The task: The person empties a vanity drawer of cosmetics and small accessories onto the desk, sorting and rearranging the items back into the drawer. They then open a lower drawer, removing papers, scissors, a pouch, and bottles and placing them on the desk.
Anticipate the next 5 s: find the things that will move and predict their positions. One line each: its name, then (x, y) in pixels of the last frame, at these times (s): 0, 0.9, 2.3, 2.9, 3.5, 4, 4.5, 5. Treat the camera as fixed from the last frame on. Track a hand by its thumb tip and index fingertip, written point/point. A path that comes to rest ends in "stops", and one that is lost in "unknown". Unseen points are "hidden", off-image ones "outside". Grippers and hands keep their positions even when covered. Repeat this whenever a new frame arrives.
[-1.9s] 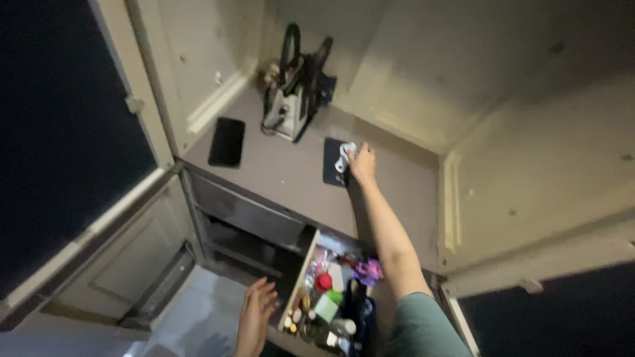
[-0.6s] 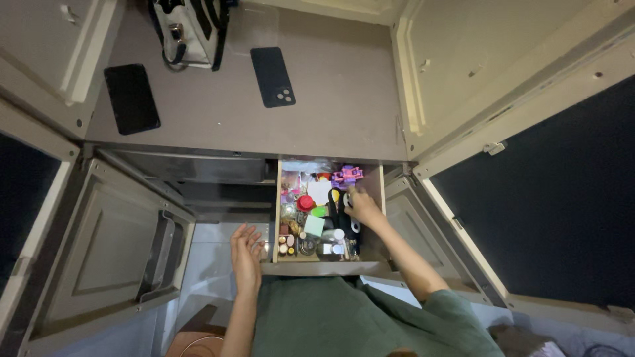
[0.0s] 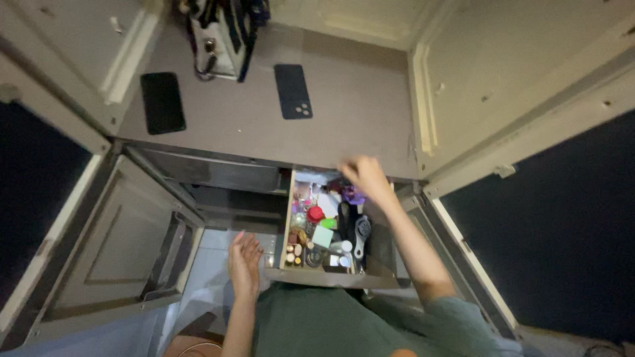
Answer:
dark phone back cover with camera holes: (293, 91) (312, 108) (368, 207) (347, 187) (350, 194) stops
drawer with colorful cosmetics: (335, 230) (335, 230) (328, 236) (329, 233) (333, 232) (332, 234) (327, 240) (329, 241)
left hand: (238, 242)/(243, 231) (267, 251)/(264, 240) (312, 305)/(304, 286) (315, 300)/(309, 283) (317, 296)/(313, 277) (317, 305)/(314, 285) (308, 320)/(308, 299) (268, 287)/(255, 272)
right hand: (342, 168)/(349, 170) (333, 118)/(331, 93) (379, 225)/(376, 210) (351, 184)/(354, 173) (397, 246)/(400, 232) (379, 289)/(389, 301) (377, 306)/(381, 312) (376, 305)/(378, 315)

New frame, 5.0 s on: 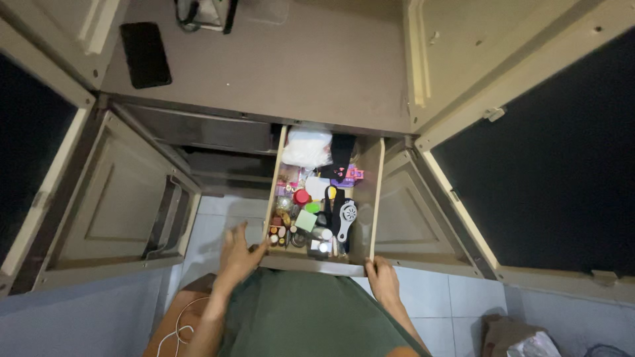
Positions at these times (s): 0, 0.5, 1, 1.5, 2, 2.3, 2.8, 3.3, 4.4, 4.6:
drawer with colorful cosmetics: (323, 201) (323, 200) (325, 197) (333, 180) (334, 173) (336, 153) (335, 141) (324, 141) (324, 149) (324, 149)
left hand: (265, 244)/(252, 230) (270, 252)/(265, 250) (273, 245)/(273, 245) (288, 216)/(266, 214) (293, 197)/(267, 196) (301, 163)/(266, 160) (295, 145)/(271, 130) (286, 126)/(282, 120) (169, 130)/(180, 130) (175, 126)/(190, 130)
right hand: (368, 259)/(371, 268) (370, 262)/(374, 267) (365, 260)/(359, 266) (364, 224)/(355, 227) (364, 201)/(343, 218) (358, 161)/(344, 170) (350, 139)/(338, 146) (349, 131)/(338, 136) (297, 172)/(292, 169) (307, 153)/(301, 153)

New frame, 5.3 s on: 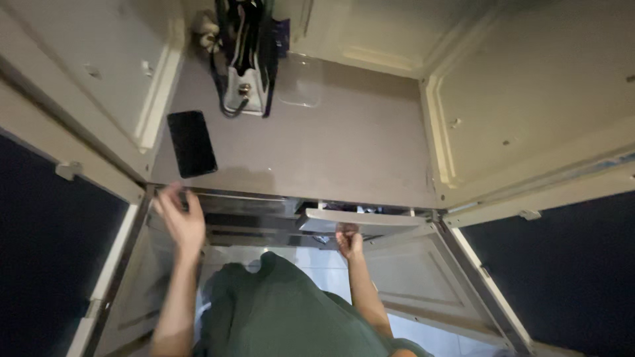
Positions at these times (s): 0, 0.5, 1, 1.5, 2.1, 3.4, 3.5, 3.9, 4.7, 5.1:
black smartphone: (192, 144) (189, 138) (192, 144) (329, 235) (368, 233) (370, 239) (373, 240) (374, 225) hidden hidden
drawer with colorful cosmetics: (359, 217) (363, 237) (359, 249) (360, 250) (358, 248) (362, 249) (364, 251) (362, 238) (357, 220) (345, 216)
left hand: (192, 194)/(178, 186) (216, 152)/(170, 134) (210, 164)/(170, 143) (318, 266)/(318, 253) (370, 226)/(371, 229) (377, 237)/(376, 241) (382, 229)/(376, 231) (288, 221)/(299, 212) (241, 227)/(255, 222) (227, 203)/(231, 201)
right hand: (346, 221)/(340, 218) (348, 257)/(345, 258) (343, 274)/(338, 278) (341, 276)/(341, 285) (347, 272)/(342, 278) (346, 271)/(339, 271) (346, 269)/(338, 270) (346, 257)/(338, 257) (338, 212)/(339, 208) (341, 205)/(335, 205)

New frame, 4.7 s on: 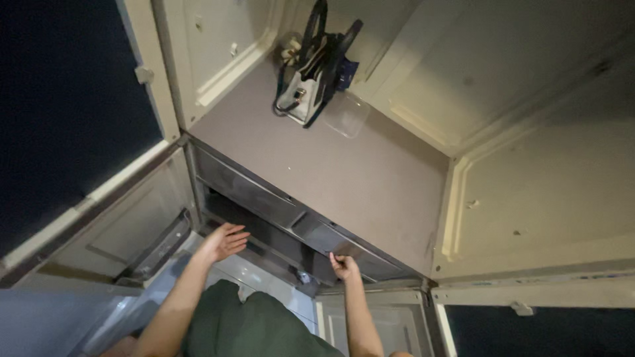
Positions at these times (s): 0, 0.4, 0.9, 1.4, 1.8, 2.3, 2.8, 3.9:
drawer with colorful cosmetics: (347, 254) (338, 245) (331, 242) stops
drawer with papers and accessories: (248, 193) (248, 191) (245, 187) (236, 200) (228, 211) (222, 222) (217, 227) (212, 232)
left hand: (238, 216)/(253, 220) (237, 191)/(240, 192) (244, 196)/(253, 197) (221, 220)/(225, 225) (209, 238)/(211, 247) (203, 255)/(207, 261) (183, 282)/(188, 280) (160, 266)/(133, 254)
right hand: (332, 247)/(334, 245) (337, 242)/(331, 239) (280, 275)/(282, 270) (288, 269)/(284, 266) (292, 262)/(290, 258) (265, 273)/(279, 252) (262, 289)/(272, 269) (266, 296)/(283, 276)

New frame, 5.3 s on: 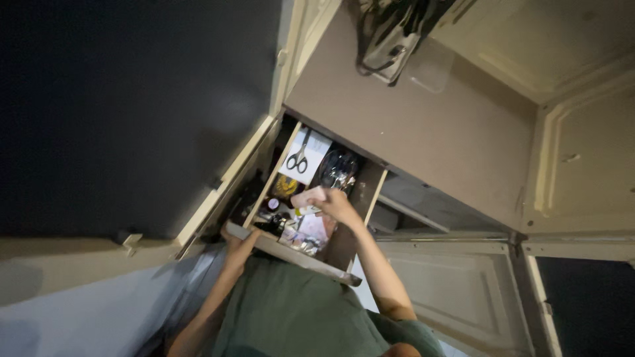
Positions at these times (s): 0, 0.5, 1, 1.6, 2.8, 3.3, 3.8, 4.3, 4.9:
pink tube with black cap: (309, 196) (450, 138) stops
white tube with yellow cap: (307, 210) (433, 143) (434, 149) stops
dark bottle with purple cap: (272, 206) (272, 206) (272, 206) (282, 203) (487, 171) stops
black-handled scissors: (300, 155) (300, 155) (300, 155) (300, 155) (300, 155) (300, 155) (297, 158) (302, 158) (343, 196)
black pouch with gold emblem and white papers: (298, 168) (298, 168) (298, 168) (298, 168) (298, 168) (301, 169) (300, 170) (302, 171) (335, 217)
left hand: (260, 224)/(230, 211) (261, 221)/(227, 209) (264, 221)/(231, 208) (268, 224)/(232, 212) (268, 226)/(236, 216) (268, 228)/(233, 215) (266, 233)/(234, 221) (288, 214)/(266, 186) (331, 194)/(336, 195)
right hand: (311, 201)/(312, 198) (454, 138)/(451, 138) (430, 150)/(451, 140) (279, 212)/(276, 189) (396, 174)/(399, 165) (297, 156)/(324, 158) (292, 157)/(319, 153) (302, 157)/(309, 151) (352, 208)/(348, 203)

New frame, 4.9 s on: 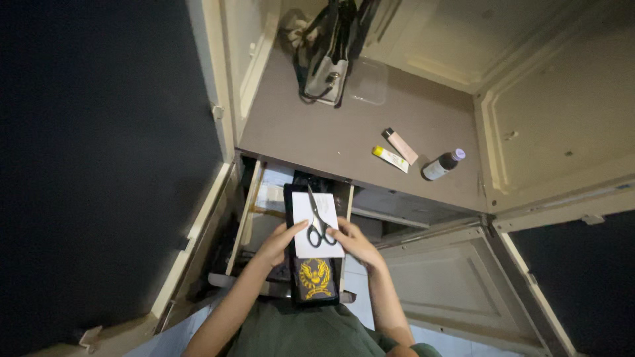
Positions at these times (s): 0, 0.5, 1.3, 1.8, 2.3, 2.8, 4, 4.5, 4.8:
black-handled scissors: (317, 221) (367, 164) (375, 155) stops
black pouch with gold emblem and white papers: (315, 243) (310, 206) (331, 192) (398, 164) (401, 175) (400, 151) (413, 127) stops
left hand: (306, 221)/(312, 220) (303, 188)/(309, 184) (329, 174)/(329, 167) (294, 284)/(281, 277) (299, 274)/(281, 269) (298, 271)/(276, 267) outside/(260, 343) (210, 345)/(249, 325) (212, 334)/(250, 315)
right hand: (330, 230)/(325, 225) (381, 170)/(380, 174) (347, 196)/(348, 182) (400, 171)/(403, 162) (405, 179)/(406, 171) (402, 153)/(404, 148) (317, 205)/(314, 191) (269, 201)/(267, 186) (266, 203)/(269, 182)

